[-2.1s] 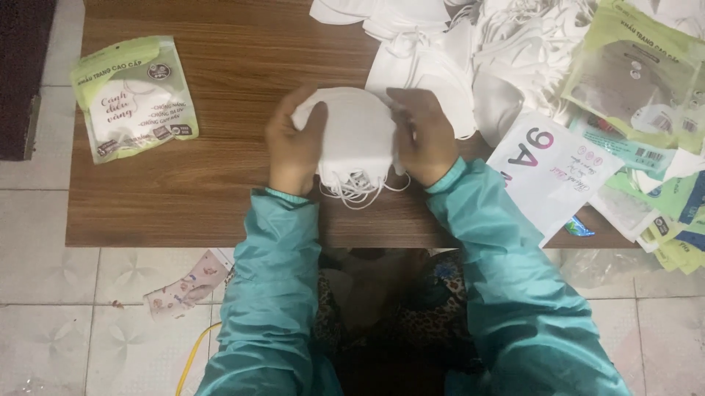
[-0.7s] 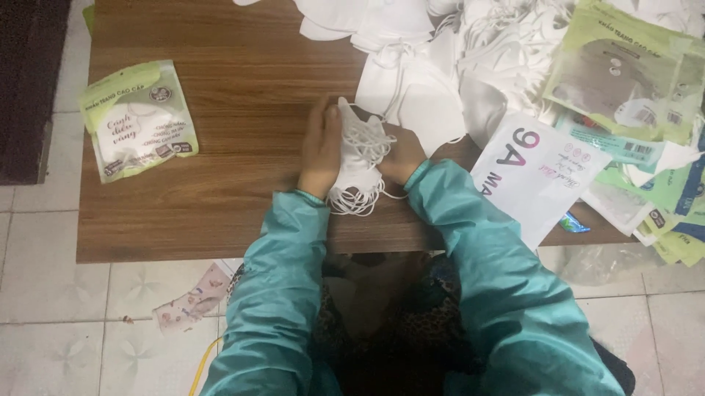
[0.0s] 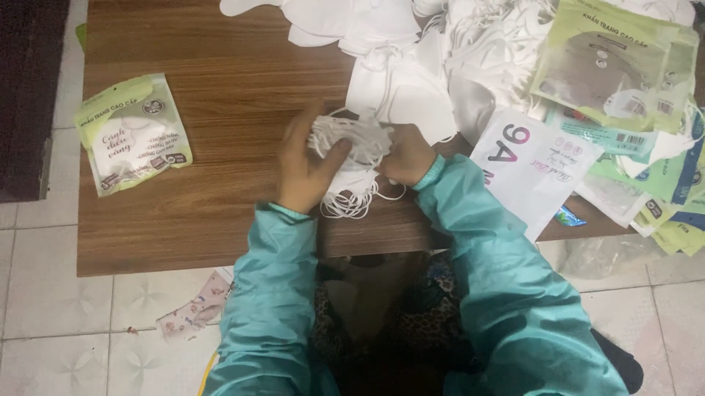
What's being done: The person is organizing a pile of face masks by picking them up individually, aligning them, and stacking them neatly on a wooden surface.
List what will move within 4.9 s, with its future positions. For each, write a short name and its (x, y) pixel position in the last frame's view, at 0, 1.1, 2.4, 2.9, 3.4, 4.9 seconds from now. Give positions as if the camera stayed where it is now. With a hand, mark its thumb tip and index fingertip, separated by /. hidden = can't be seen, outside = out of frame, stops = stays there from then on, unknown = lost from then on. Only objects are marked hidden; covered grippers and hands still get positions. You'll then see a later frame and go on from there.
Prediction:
stack of white face masks: (350, 140) (333, 144) stops
left hand: (349, 143)/(321, 104) (302, 115)/(314, 129) (300, 111)/(318, 120) stops
right hand: (358, 163)/(365, 140) (383, 134)/(362, 113) (370, 136)/(374, 86) (368, 137)/(362, 121) (365, 132)/(360, 108) (363, 139)/(357, 122)

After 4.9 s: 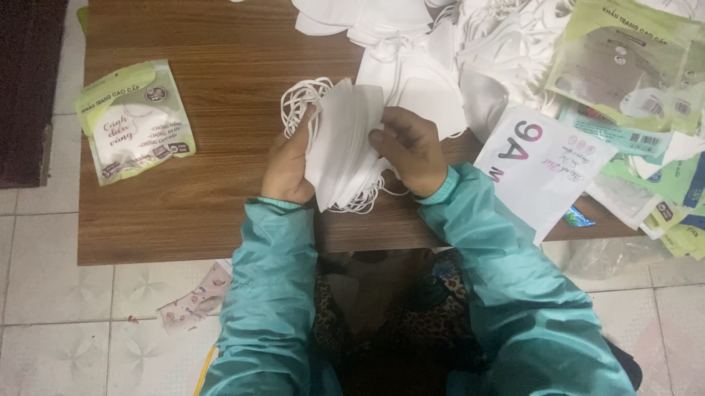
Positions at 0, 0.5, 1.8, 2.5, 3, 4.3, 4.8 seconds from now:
right hand: (371, 134)/(366, 116) (383, 131)/(371, 108) (376, 136)/(365, 113) (367, 145)/(364, 114) (375, 136)/(364, 113) (367, 136)/(365, 103) (372, 132)/(368, 100)

